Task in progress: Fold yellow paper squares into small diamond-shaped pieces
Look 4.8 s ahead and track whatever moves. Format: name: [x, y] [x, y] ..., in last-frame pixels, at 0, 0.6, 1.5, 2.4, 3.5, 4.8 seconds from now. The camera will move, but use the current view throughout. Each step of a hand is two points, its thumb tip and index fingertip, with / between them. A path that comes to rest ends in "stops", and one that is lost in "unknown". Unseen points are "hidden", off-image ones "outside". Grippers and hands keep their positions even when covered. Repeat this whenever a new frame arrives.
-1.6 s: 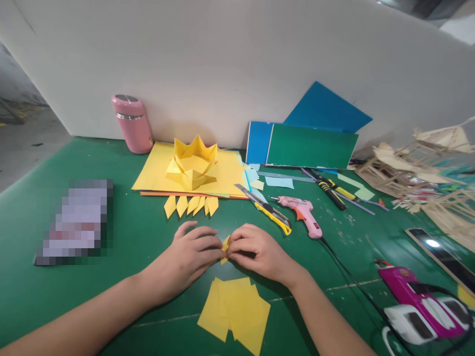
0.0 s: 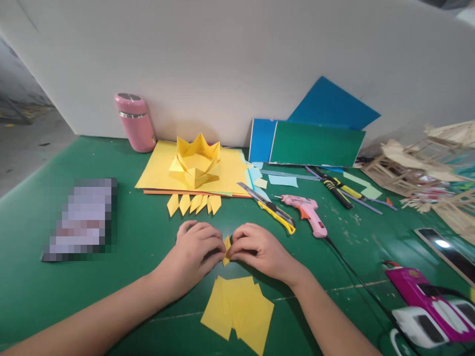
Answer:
small folded yellow paper piece: [226, 250] [227, 250] [225, 248] [227, 249] [234, 231] [233, 237]
left hand: [222, 248]/[223, 256] [220, 250]/[222, 256] [222, 254]/[221, 254] [219, 254]/[219, 255] [241, 234]/[234, 233] [239, 238]/[228, 245]
right hand: [228, 253]/[228, 260] [229, 253]/[228, 261] [228, 253]/[229, 259] [226, 251]/[225, 250] [237, 230]/[242, 238] [232, 241]/[238, 251]

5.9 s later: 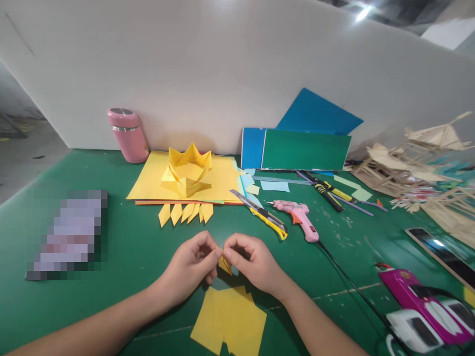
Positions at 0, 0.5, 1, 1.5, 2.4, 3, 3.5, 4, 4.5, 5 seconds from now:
small folded yellow paper piece: [224, 262] [222, 257] [226, 256] [222, 248] [220, 244] [224, 254] [221, 253] [223, 251] [224, 249] [221, 254]
left hand: [228, 249]/[214, 258] [224, 247]/[215, 257] [230, 246]/[219, 258] [227, 245]/[218, 251] [226, 247]/[213, 241] [228, 245]/[218, 253] [230, 252]/[219, 256] stops

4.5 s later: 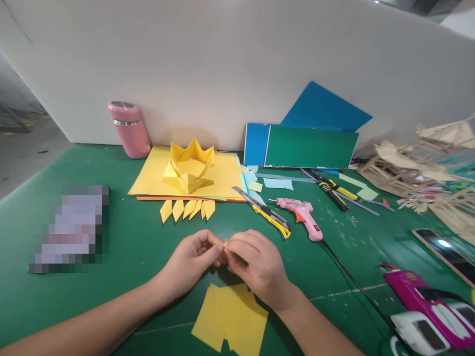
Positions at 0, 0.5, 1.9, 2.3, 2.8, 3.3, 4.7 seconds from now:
small folded yellow paper piece: [225, 246] [222, 250] [223, 244] [224, 248] [224, 248] [224, 248] [228, 261]
left hand: [229, 246]/[221, 254] [228, 251]/[220, 254] [229, 248]/[220, 251] [228, 241]/[219, 252] [228, 242]/[222, 253] [228, 240]/[223, 254] [230, 256]/[222, 261]
right hand: [228, 249]/[227, 262] [231, 245]/[229, 256] [231, 245]/[226, 257] [231, 245]/[227, 253] [231, 243]/[232, 255] [234, 247]/[235, 257] [232, 254]/[235, 263]

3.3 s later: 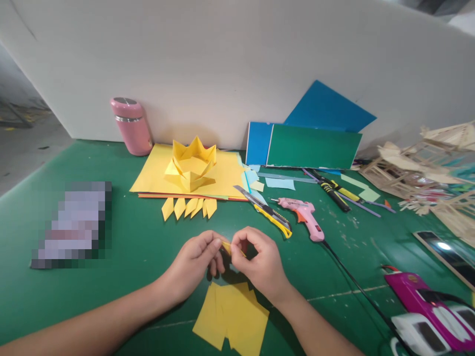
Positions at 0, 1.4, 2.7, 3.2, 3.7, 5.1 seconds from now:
small folded yellow paper piece: [226, 246] [230, 260] [232, 241] [226, 239] [225, 241] [226, 244]
left hand: [230, 239]/[225, 252] [233, 255]/[224, 260] [231, 244]/[223, 255] [228, 241]/[220, 255] [228, 245]/[221, 256] [231, 245]/[221, 255]
right hand: [236, 246]/[237, 256] [234, 253]/[237, 262] [234, 240]/[228, 236] [232, 244]/[225, 250] [234, 243]/[227, 252] [232, 245]/[229, 252]

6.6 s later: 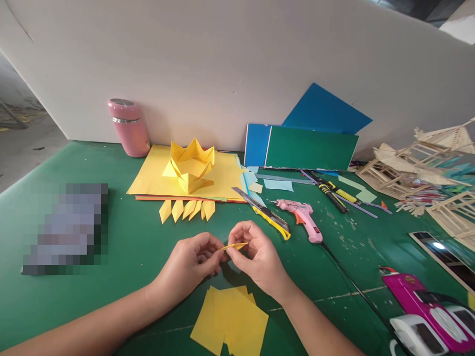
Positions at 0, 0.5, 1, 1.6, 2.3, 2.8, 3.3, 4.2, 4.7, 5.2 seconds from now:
small folded yellow paper piece: [235, 246] [233, 245] [230, 243] [229, 244] [230, 246] [224, 242] [228, 246] [220, 244] [226, 250] [225, 251]
left hand: [224, 254]/[222, 258] [225, 258]/[219, 261] [227, 248]/[218, 255] [226, 251]/[220, 258] [227, 253]/[221, 262] [226, 246]/[216, 255] [229, 253]/[219, 260] [228, 244]/[218, 255] [229, 249]/[220, 257] [225, 248]/[219, 259]
right hand: [229, 251]/[233, 239] [226, 251]/[235, 236] [228, 248]/[234, 228] [226, 251]/[234, 229] [225, 254]/[238, 238] [228, 244]/[233, 223] [228, 255]/[237, 235] [225, 247]/[230, 251] [226, 241]/[229, 247] [222, 249]/[227, 252]

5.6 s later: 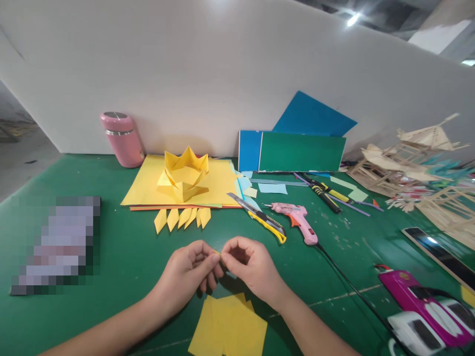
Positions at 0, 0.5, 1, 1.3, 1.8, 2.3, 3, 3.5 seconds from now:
left hand: [225, 255]/[215, 268] [222, 250]/[213, 258] [221, 252]/[214, 261] [224, 257]/[219, 257] [223, 258]/[208, 253] [221, 254]/[219, 254] [221, 268]/[228, 281] [220, 267]/[233, 273]
right hand: [219, 256]/[224, 260] [221, 251]/[222, 260] [219, 258]/[223, 263] [221, 256]/[230, 261] [219, 256]/[228, 263] [219, 257]/[225, 262] [238, 233]/[235, 236] [230, 241]/[236, 238]

